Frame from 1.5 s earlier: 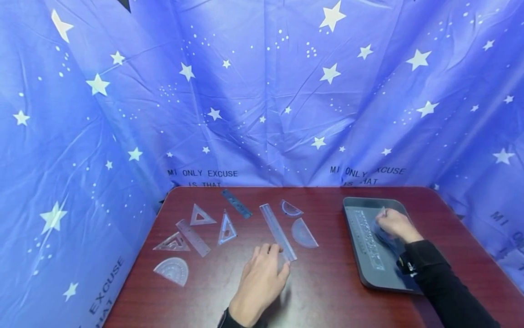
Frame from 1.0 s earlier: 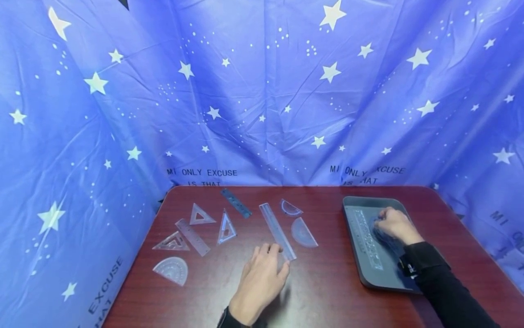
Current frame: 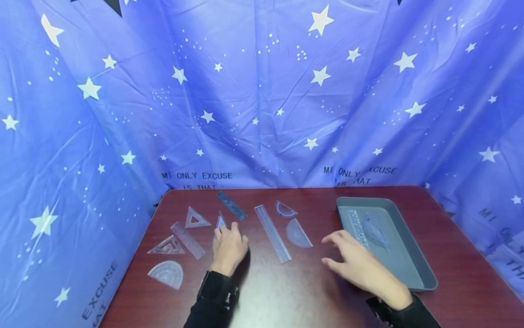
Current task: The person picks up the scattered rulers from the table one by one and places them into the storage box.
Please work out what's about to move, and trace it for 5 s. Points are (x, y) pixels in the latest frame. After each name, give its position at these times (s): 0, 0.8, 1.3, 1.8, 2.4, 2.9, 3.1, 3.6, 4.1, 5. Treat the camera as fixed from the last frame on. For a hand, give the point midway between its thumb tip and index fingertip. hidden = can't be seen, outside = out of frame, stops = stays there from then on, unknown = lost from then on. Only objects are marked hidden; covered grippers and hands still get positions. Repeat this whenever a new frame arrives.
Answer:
narrow clear bluish set square: (221, 225) (225, 224) (233, 227) (240, 230) (267, 225) (305, 237) (310, 240) (317, 242) (344, 234) (377, 215)
left hand: (244, 232) (237, 232) (236, 235) (240, 241) (267, 233) (303, 242) (309, 248) (317, 252) (302, 249) (280, 254)
right hand: (326, 253) (313, 272) (314, 274) (314, 276) (310, 258) (310, 245) (312, 244) (319, 243) (351, 222) (383, 206)

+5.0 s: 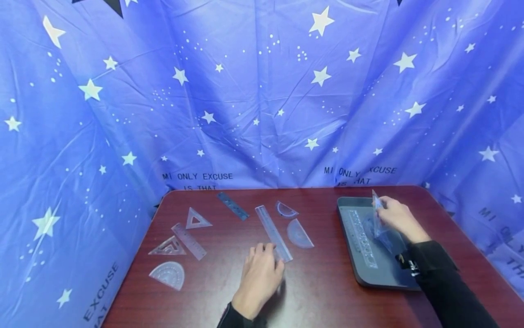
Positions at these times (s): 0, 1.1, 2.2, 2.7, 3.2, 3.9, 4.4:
narrow clear bluish set square: (377, 215) (372, 224) hidden (379, 232) stops
long clear straight ruler: (273, 233) (273, 233) (267, 223) (266, 227) (273, 236) (305, 249) (316, 256)
left hand: (282, 254) (278, 247) (271, 227) (267, 232) (276, 236) (307, 246) (314, 256)
right hand: (384, 206) (381, 222) (350, 237) (342, 247) (321, 255) (314, 249) (317, 252)

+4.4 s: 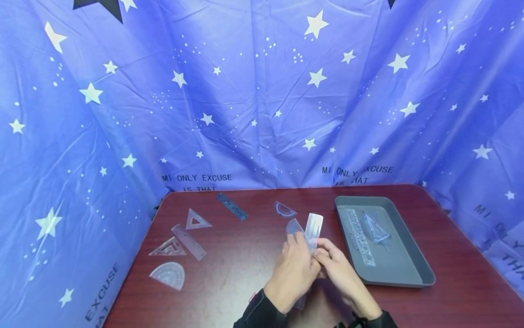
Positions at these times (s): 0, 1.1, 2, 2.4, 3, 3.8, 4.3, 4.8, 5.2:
long clear straight ruler: (309, 248) (315, 253) (370, 216) (374, 220) (371, 234) (372, 236) (372, 237) (372, 234) (372, 231)
left hand: (312, 254) (314, 243) (270, 244) (268, 246) (269, 248) (268, 250) (252, 249) (196, 252) (180, 266)
right hand: (315, 249) (322, 245) (375, 208) (376, 208) (377, 225) (378, 226) (373, 223) (350, 231) (340, 239)

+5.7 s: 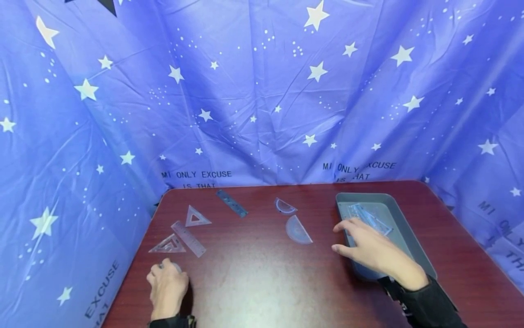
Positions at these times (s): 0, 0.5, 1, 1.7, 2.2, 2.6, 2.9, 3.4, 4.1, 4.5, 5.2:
large clear protractor with white markings: (169, 268) (174, 273) (172, 272) (170, 274) (186, 256) (218, 246) (255, 249) (285, 255) (293, 258) (301, 253) (348, 220)
left hand: (176, 271) (178, 274) (172, 280) (172, 282) (192, 259) (224, 249) (259, 251) (288, 258) (296, 258) (282, 249) (261, 250)
right hand: (337, 242) (331, 250) (330, 253) (325, 257) (311, 259) (304, 253) (297, 251) (289, 256) (295, 256) (309, 244) (356, 210)

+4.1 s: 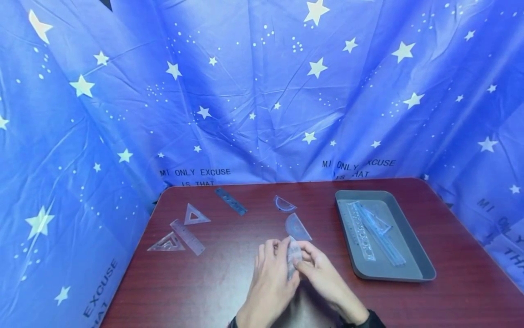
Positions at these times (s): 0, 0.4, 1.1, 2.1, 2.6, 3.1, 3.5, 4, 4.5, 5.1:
large clear protractor with white markings: (293, 256) (301, 251) (347, 218) (368, 218) (364, 218) (366, 219) (365, 221) (374, 228) stops
left hand: (296, 256) (282, 247) (261, 249) (259, 250) (260, 250) (258, 251) (256, 251) (255, 251) (263, 242) (303, 237)
right hand: (295, 254) (309, 242) (356, 208) (371, 213) (375, 219) (377, 219) (375, 221) (371, 215) (343, 226) (334, 268)

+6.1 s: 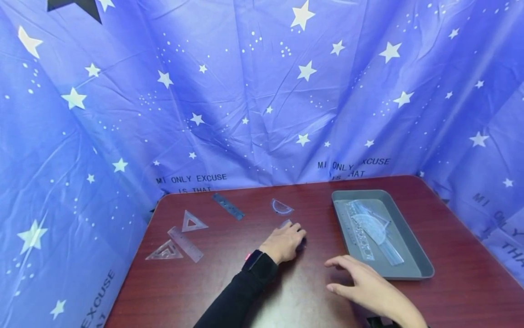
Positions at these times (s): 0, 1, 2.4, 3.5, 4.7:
frosted clear protractor: (289, 228) (301, 244) (330, 254) (353, 248) (361, 233)
left hand: (303, 246) (299, 248) (331, 255) (312, 258) (266, 256)
right hand: (330, 278) (331, 280) (338, 247) (355, 225) (365, 223)

